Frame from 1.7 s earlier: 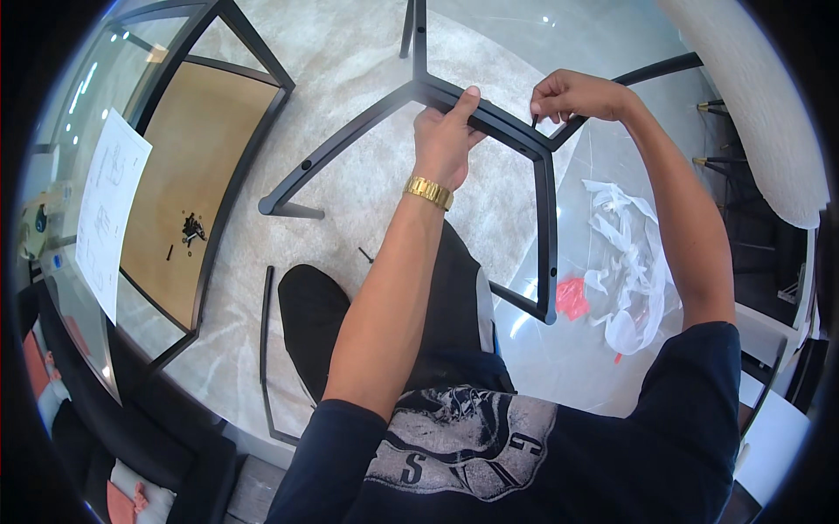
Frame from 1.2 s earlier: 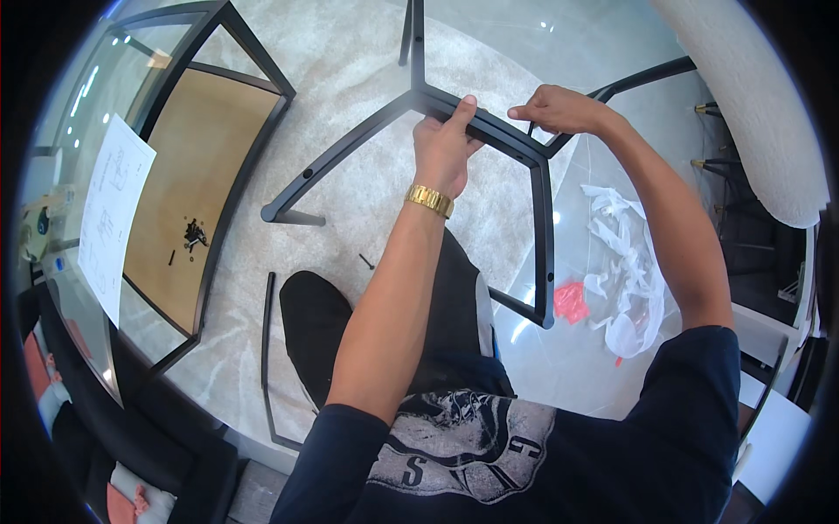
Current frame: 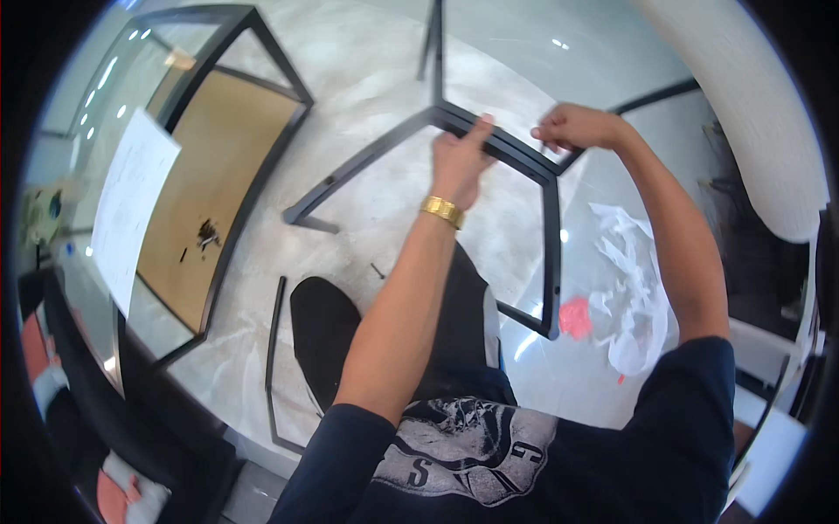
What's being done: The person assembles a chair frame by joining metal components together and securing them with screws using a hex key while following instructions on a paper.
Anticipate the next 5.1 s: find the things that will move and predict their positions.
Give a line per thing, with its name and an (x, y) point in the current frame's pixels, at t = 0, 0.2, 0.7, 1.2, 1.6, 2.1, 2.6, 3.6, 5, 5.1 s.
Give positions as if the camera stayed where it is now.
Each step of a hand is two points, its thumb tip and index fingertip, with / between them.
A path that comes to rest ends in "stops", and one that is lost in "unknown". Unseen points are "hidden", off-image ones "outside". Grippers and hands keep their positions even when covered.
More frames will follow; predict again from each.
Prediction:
black metal chair frame: (498, 141) (508, 143) (509, 135) (510, 132) (510, 136) (515, 136) (522, 134) (538, 135) (526, 136) (525, 135)
black screw: (544, 147) (548, 146) (566, 145) (560, 142) (562, 144) hidden hidden hidden hidden hidden
white instruction sheet: (131, 206) (131, 206) (131, 206) (131, 206) (131, 206) (131, 206) (131, 206) (157, 146) (128, 172) (128, 172)
left hand: (488, 118)/(492, 126) (502, 120)/(500, 132) (505, 112)/(501, 135) (505, 112)/(499, 131) (504, 112)/(498, 134) (511, 112)/(504, 132) (517, 110)/(505, 131) (540, 123)/(532, 136) (522, 115)/(511, 132) (523, 115)/(512, 132)
right hand: (531, 132)/(562, 153) (547, 131)/(552, 144) (556, 132)/(566, 143) (550, 126)/(564, 141) (552, 127)/(567, 143) (559, 139)/(570, 145) (155, 260)/(173, 237) (114, 105)/(106, 103) (576, 145)/(585, 154) (573, 145)/(585, 157)

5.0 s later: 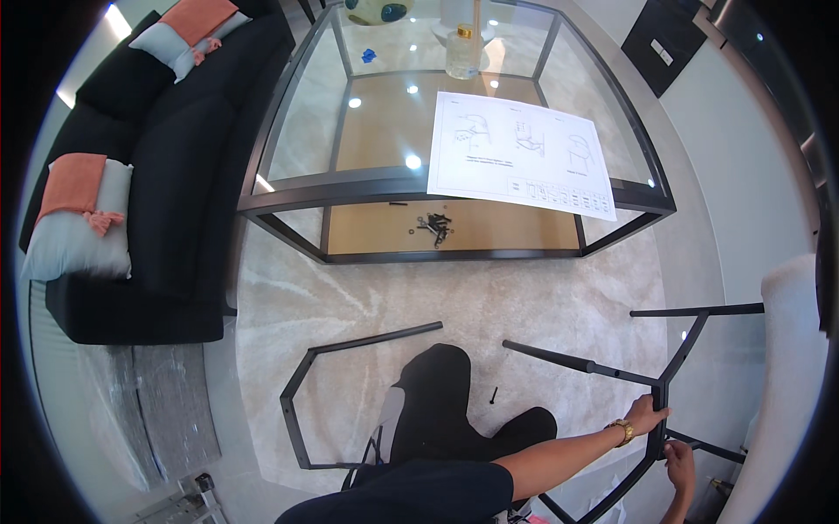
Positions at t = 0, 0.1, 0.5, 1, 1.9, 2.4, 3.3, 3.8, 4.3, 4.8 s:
right hand: (669, 443)/(665, 450) (668, 442)/(664, 452) (673, 434)/(669, 442) (670, 434)/(667, 440) (649, 442)/(666, 437) (647, 435)/(656, 436) (660, 441)/(656, 437) (658, 441)/(656, 437) (662, 438)/(657, 439) (663, 431)/(658, 438)

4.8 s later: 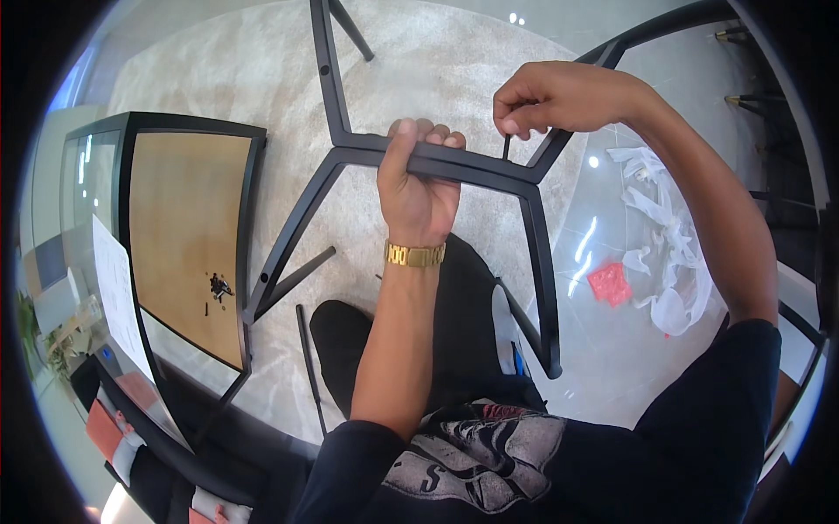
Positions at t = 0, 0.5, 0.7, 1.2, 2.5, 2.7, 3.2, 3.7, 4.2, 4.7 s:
left hand: (401, 120)/(411, 137) (403, 116)/(413, 133) (410, 116)/(417, 131) (412, 115)/(416, 131) (411, 116)/(418, 132) (409, 117)/(415, 134) (412, 114)/(414, 132) (416, 125)/(413, 130) (417, 123)/(414, 129) (427, 116)/(425, 123)
right hand: (501, 126)/(521, 134) (489, 120)/(522, 136) (489, 125)/(530, 141) (489, 125)/(529, 138) (493, 135)/(535, 140) (483, 127)/(524, 138) (492, 140)/(523, 144) (481, 136)/(524, 148) (485, 135)/(538, 146) (495, 123)/(529, 136)

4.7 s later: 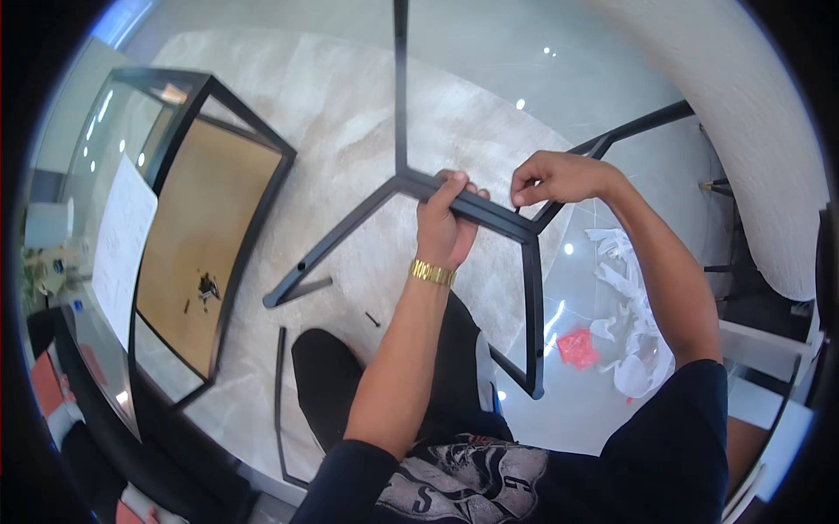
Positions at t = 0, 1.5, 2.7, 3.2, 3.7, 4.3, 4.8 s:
black metal chair frame: (468, 204) (466, 200) (464, 200) (464, 200) (468, 201) (464, 199) (483, 188)
black screw: (518, 208) (520, 199) (519, 204) (520, 204) (517, 205) (513, 204) (532, 178)
left hand: (460, 174)/(457, 179) (463, 169)/(460, 175) (459, 171)/(458, 177) (460, 171)/(461, 175) (463, 171)/(462, 174) (456, 171)/(457, 171) (484, 161)/(478, 167)
right hand: (509, 189)/(528, 204) (510, 198)/(532, 208) (498, 196)/(527, 207) (507, 200)/(529, 208) (503, 192)/(527, 212) (504, 194)/(520, 203) (524, 180)/(548, 190)

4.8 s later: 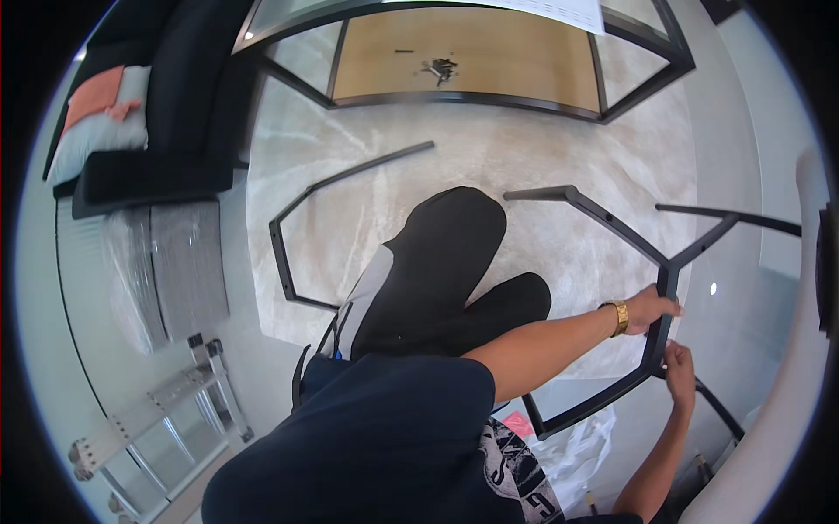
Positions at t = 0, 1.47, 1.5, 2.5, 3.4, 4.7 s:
black metal chair frame: (662, 318) (655, 350) (657, 350) (657, 311) stops
left hand: (681, 313)/(675, 309) (672, 345)/(668, 338) (672, 346)/(669, 339) (674, 301)/(669, 301) (675, 307)/(671, 305) (669, 306)/(663, 307)
right hand: (667, 341)/(663, 361) (664, 368)/(661, 374) (665, 370)/(662, 375) (667, 340)/(660, 344) (657, 342)/(651, 355) (661, 338)/(655, 351)

